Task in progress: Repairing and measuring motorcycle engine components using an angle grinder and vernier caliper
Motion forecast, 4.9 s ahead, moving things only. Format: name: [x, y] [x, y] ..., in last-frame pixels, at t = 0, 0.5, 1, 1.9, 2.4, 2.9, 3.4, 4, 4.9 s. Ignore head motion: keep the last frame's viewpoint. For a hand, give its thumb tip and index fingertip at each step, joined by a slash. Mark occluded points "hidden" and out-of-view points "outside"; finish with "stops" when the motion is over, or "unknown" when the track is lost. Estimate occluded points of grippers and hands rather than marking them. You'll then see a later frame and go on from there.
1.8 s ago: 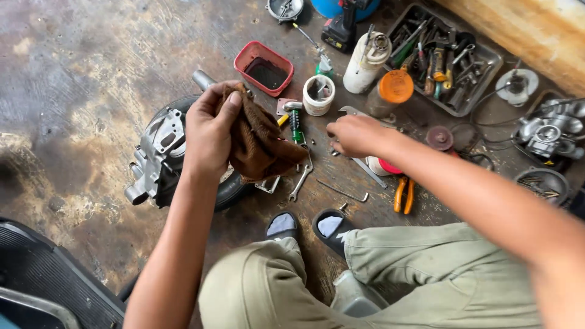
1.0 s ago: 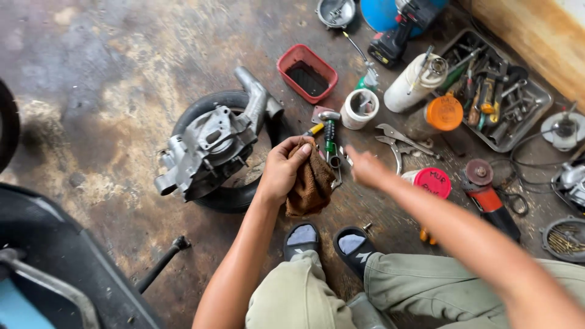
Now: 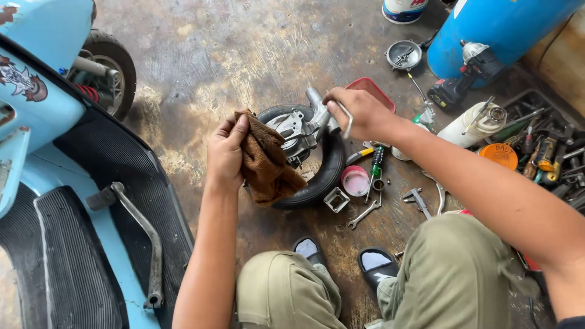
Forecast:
brown cloth rag: [267, 164] [269, 147] [275, 147] [244, 186] [245, 190] [264, 197] [277, 199] [293, 202] [331, 200]
small metal bushing: hidden [256, 98] hidden hidden [210, 158] hidden hidden [283, 170] [318, 168]
long L-shaped hex key: [344, 111] [354, 90] [363, 80] [294, 126] [304, 139] [295, 142] [301, 150] [343, 104] [406, 127]
aluminium engine crankcase: [294, 133] [294, 133] [294, 133] [279, 151] [284, 159] [276, 159] [276, 162] stops
left hand: [242, 117]/[245, 116] [245, 105]/[250, 99] [237, 95]/[238, 84] [199, 160]/[200, 151] [200, 164]/[201, 154] [222, 170]/[223, 162] [251, 167]/[252, 157] [276, 173]/[280, 164] [311, 171]/[316, 164]
right hand: [332, 104]/[327, 104] [338, 84]/[334, 82] [348, 72]/[338, 74] [303, 157]/[292, 126] [306, 173]/[300, 139] [291, 174]/[289, 140] [286, 155]/[289, 147] [331, 97]/[318, 94] [421, 113]/[390, 130]

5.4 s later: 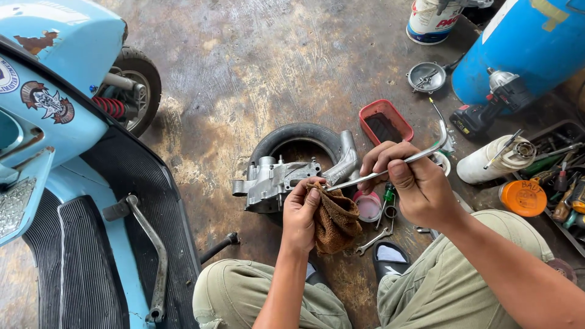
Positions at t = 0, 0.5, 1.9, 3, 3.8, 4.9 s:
brown cloth rag: [335, 219] [335, 216] [358, 206] [401, 211] [413, 217] [387, 219]
small metal bushing: [324, 187] [325, 185] hidden [412, 178] [415, 188] [379, 185]
long L-shaped hex key: [393, 168] [392, 165] [371, 187] [441, 180] hidden hidden
steel vernier caliper: [429, 231] [429, 231] [429, 231] [429, 231] [429, 231] [480, 171]
left hand: [318, 188]/[323, 181] [322, 187]/[326, 179] [352, 181]/[360, 167] [402, 183]/[407, 172] [410, 191]/[413, 187] [377, 188]/[379, 184]
right hand: [399, 162]/[381, 170] [373, 171]/[367, 170] [373, 188]/[368, 186] [462, 175]/[473, 180] [408, 268]/[408, 263] [466, 180]/[473, 158]

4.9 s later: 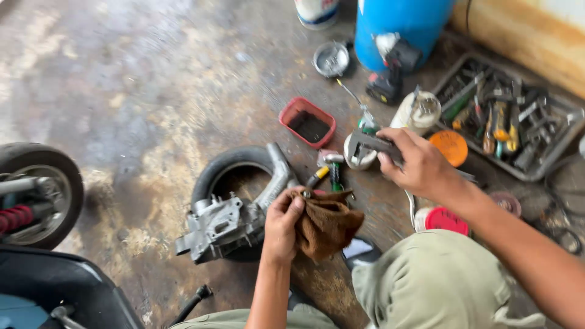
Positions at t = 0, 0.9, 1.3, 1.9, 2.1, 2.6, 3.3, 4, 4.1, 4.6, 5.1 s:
brown cloth rag: [325, 224] [299, 282] [300, 281] [300, 275] [299, 277] [300, 275] [305, 280] [307, 282] [306, 282] stops
small metal bushing: [306, 194] [275, 248] [275, 248] [279, 242] [278, 243] [277, 242] [278, 254] [280, 254] [281, 255] [284, 258] [286, 259]
steel vernier caliper: [384, 149] [282, 227] [280, 229] [284, 220] [287, 218] [281, 224] [284, 232] [286, 232] stops
left hand: [304, 198]/[308, 191] [265, 257]/[269, 249] [268, 254]/[274, 240] [271, 251]/[273, 244] [271, 254]/[271, 245] [269, 249]/[273, 239] [273, 254]/[277, 246] [275, 256]/[278, 246] [276, 257]/[280, 249] [277, 262]/[285, 247] [281, 260]/[285, 250]
right hand: [381, 158]/[379, 135] [309, 236]/[286, 209] [308, 237]/[283, 212] [311, 231]/[291, 204] [315, 231]/[295, 203] [308, 235]/[287, 207] [311, 239]/[284, 219] [315, 239]/[288, 217] [315, 237]/[289, 217] [318, 233]/[287, 219] [317, 237]/[289, 223]

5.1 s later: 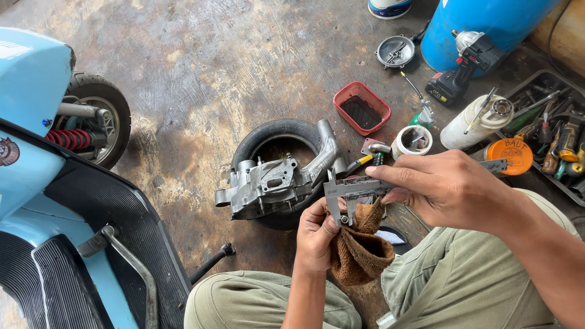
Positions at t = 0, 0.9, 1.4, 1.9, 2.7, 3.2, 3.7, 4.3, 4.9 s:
left hand: [340, 218]/[342, 211] [339, 219]/[342, 211] [340, 219]/[344, 211] [341, 218]/[344, 211] [341, 218]/[344, 210] [338, 218]/[343, 212] [338, 218]/[342, 209] [342, 226]/[345, 212] [342, 231]/[347, 211]

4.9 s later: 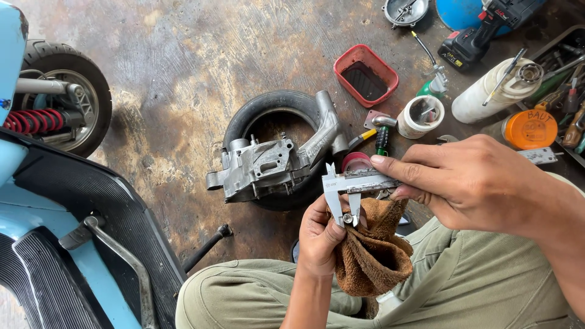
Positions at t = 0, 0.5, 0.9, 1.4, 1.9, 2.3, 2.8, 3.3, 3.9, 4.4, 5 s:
brown cloth rag: [370, 252] [371, 252] [371, 252] [371, 251] [371, 249] [372, 248] [372, 248] [371, 246] [373, 236] [372, 235] [360, 231]
small metal bushing: [347, 218] [348, 216] [348, 214] [347, 211] [346, 208] [346, 206] [346, 206] [345, 204] [351, 191] [351, 189] [334, 184]
steel vernier caliper: [367, 180] [367, 180] [367, 178] [367, 177] [367, 176] [368, 177] [368, 177] [369, 177] [381, 157] [377, 155] [367, 163]
left hand: [344, 226]/[350, 202] [344, 223]/[350, 200] [343, 222]/[349, 200] [342, 220]/[349, 196] [342, 220]/[347, 195] [342, 220]/[347, 197] [342, 220]/[347, 199] [342, 219]/[346, 199] [346, 204]/[355, 190] [345, 204]/[347, 197] [331, 200]/[330, 202]
right hand: [410, 188]/[377, 164] [410, 186]/[374, 162] [407, 186]/[374, 162] [409, 182]/[376, 160] [405, 182]/[373, 161] [406, 183]/[372, 162] [407, 183]/[373, 164] [407, 183]/[377, 165] [409, 173]/[392, 144] [402, 170]/[390, 142] [359, 203]/[358, 181]

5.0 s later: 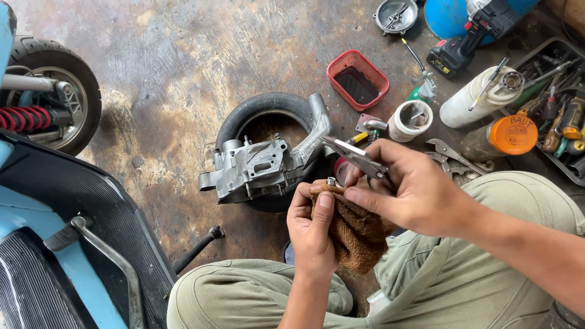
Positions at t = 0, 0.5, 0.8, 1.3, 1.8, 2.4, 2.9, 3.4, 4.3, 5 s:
brown cloth rag: [356, 228] [361, 227] [357, 224] [350, 214] [347, 211] [345, 210] [346, 210] [349, 217] [346, 215] [336, 197]
small metal bushing: [331, 182] [342, 186] [342, 184] [343, 180] [340, 179] [344, 182] [341, 185] [334, 186] [334, 179] [329, 167]
steel vernier caliper: [364, 162] [393, 144] [387, 137] [365, 155] [363, 148] [360, 152] [386, 124] [368, 145] [366, 152] [406, 139]
left hand: [328, 198]/[326, 200] [337, 201]/[333, 198] [344, 203]/[336, 198] [343, 198]/[331, 194] [341, 196]/[331, 192] [342, 199]/[333, 189] [337, 202]/[327, 192] [329, 203]/[321, 192] [329, 195]/[323, 182] [323, 172]/[325, 169]
right hand: [356, 201]/[354, 179] [353, 188]/[353, 172] [355, 185]/[376, 168] [354, 182]/[347, 182] [348, 176]/[342, 175] [351, 179]/[343, 181] [371, 146]/[355, 147] [363, 180]/[351, 158] [362, 190]/[345, 159] [417, 156]/[417, 143]

